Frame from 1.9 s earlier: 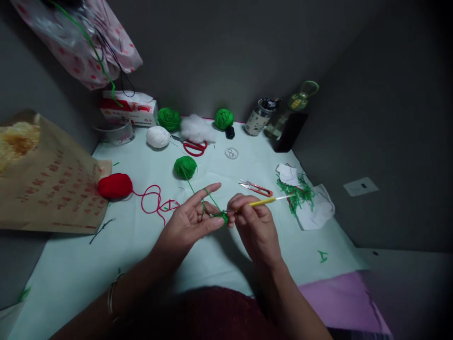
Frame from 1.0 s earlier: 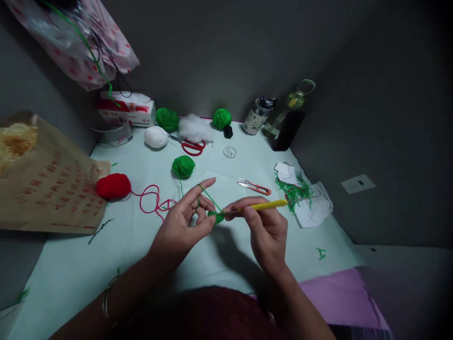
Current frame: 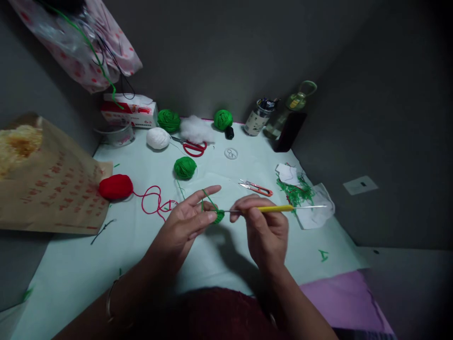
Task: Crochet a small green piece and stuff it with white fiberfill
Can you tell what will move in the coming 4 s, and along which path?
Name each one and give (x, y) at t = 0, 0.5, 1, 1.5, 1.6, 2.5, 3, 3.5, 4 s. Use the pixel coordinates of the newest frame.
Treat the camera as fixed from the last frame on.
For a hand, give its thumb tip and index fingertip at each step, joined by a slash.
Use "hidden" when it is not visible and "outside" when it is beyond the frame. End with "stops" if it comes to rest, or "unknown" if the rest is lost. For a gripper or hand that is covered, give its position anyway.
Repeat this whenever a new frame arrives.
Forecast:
yellow-handled crochet hook: (273, 209) (277, 209) (263, 198) (262, 240) (254, 254) (275, 210) (261, 197) (233, 257) (254, 217)
right hand: (249, 209)/(237, 210) (251, 207)/(241, 204) (248, 200)/(236, 202) (234, 227)/(222, 217) (227, 227)/(215, 216) (245, 208)/(235, 205) (246, 198)/(235, 202) (222, 228)/(212, 221) (228, 212)/(219, 203)

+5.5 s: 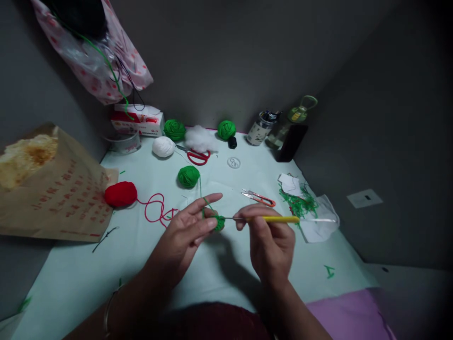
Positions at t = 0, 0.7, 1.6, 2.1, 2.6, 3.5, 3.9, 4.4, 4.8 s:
yellow-handled crochet hook: (279, 219) (259, 222) (241, 271) (263, 224) (260, 216) (264, 235) (269, 208) (280, 234) (259, 266)
left hand: (219, 217)/(220, 196) (223, 222)/(223, 198) (220, 223)/(215, 196) (227, 223)/(223, 196) (221, 221)/(225, 200) (230, 228)/(227, 200) (224, 225)/(225, 200) (218, 223)/(222, 201) (222, 222)/(227, 200)
right hand: (252, 218)/(241, 218) (238, 217)/(228, 215) (224, 237)/(212, 229) (235, 220)/(226, 214) (241, 213)/(232, 213) (232, 226)/(229, 224) (254, 208)/(245, 213) (246, 228)/(236, 225) (234, 234)/(223, 228)

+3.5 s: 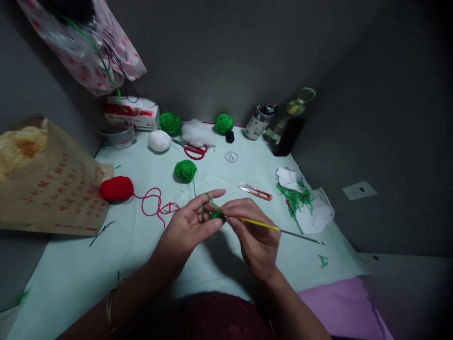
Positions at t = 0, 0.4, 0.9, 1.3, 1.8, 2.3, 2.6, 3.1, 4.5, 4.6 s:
yellow-handled crochet hook: (259, 224) (264, 198) (275, 222) (254, 254) (232, 252) (261, 197) (266, 210) (259, 210) (250, 247) (276, 214)
small green crochet piece: (218, 216) (218, 216) (212, 213) (218, 218) (209, 211) (216, 214) (210, 214) (214, 215) (216, 223) (209, 214)
left hand: (225, 218)/(224, 192) (220, 215)/(221, 192) (214, 214)/(218, 193) (218, 213)/(223, 191) (217, 207)/(218, 187) (214, 209)/(217, 192) (215, 213)/(216, 193) (214, 211)/(216, 190) (216, 214)/(219, 192) (212, 210)/(217, 192)
right hand: (228, 217)/(224, 214) (250, 199)/(241, 203) (242, 218)/(232, 215) (230, 224)/(218, 218) (223, 223)/(210, 214) (242, 199)/(232, 201) (240, 210)/(228, 209) (236, 208)/(225, 208) (227, 223)/(216, 217) (246, 211)/(233, 210)

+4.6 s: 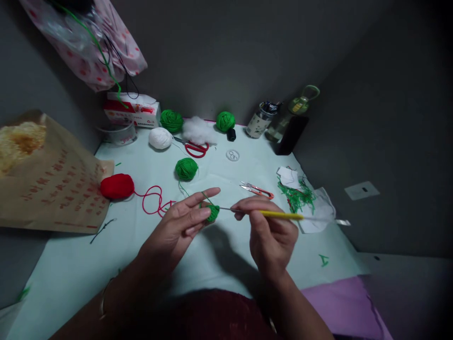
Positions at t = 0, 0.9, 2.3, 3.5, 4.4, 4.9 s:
yellow-handled crochet hook: (280, 214) (263, 200) (256, 209) (236, 251) (256, 213) (256, 210)
small green crochet piece: (212, 213) (219, 215) (220, 218) (212, 214) (220, 217) (221, 217)
left hand: (215, 210)/(219, 191) (219, 213)/(222, 195) (222, 214)/(224, 192) (220, 211)/(221, 189) (221, 210)/(217, 183) (226, 215)/(218, 184)
right hand: (249, 211)/(237, 209) (244, 201)/(236, 202) (234, 206)/(226, 205) (220, 224)/(213, 214) (233, 210)/(225, 208) (233, 207)/(225, 208)

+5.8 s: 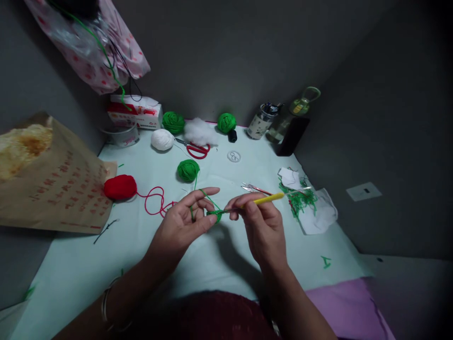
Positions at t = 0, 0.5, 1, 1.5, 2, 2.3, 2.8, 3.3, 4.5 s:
yellow-handled crochet hook: (266, 199) (274, 228) (239, 254) (264, 214) (261, 212) (265, 202) (274, 222) (267, 235) (260, 214)
small green crochet piece: (216, 215) (218, 217) (215, 221) (223, 219) (226, 221) (223, 218) (217, 215) (220, 214) (221, 215)
left hand: (219, 213)/(217, 191) (221, 213)/(224, 194) (222, 211)/(225, 192) (223, 214)/(225, 189) (229, 217)/(228, 194) (225, 214)/(226, 193) (219, 215)/(220, 193) (224, 213)/(219, 191) (223, 210)/(220, 190)
right hand: (247, 202)/(237, 208) (244, 218)/(237, 211) (223, 227)/(220, 215) (240, 211)/(233, 209) (238, 210)/(230, 210) (250, 201)/(241, 205) (246, 219)/(233, 215) (239, 221)/(228, 214) (241, 209)/(232, 208)

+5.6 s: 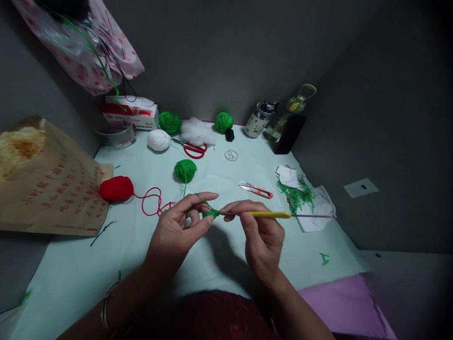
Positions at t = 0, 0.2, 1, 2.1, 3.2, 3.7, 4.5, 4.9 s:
yellow-handled crochet hook: (268, 214) (237, 260) (266, 257) (270, 226) (237, 193) (240, 193) (229, 231) (240, 210)
small green crochet piece: (210, 214) (215, 213) (214, 213) (217, 210) (202, 203) (205, 204) (200, 206) (204, 207)
left hand: (214, 215)/(215, 198) (217, 218)/(214, 193) (210, 214)/(220, 201) (211, 212)/(218, 197) (198, 204)/(201, 190) (200, 205)/(206, 198) (200, 200)/(198, 205) (201, 198)/(202, 186)
right hand: (243, 213)/(229, 212) (223, 229)/(213, 222) (235, 234)/(225, 228) (241, 219)/(229, 216) (223, 195)/(216, 197) (226, 195)/(219, 197) (211, 219)/(199, 208) (220, 205)/(209, 203)

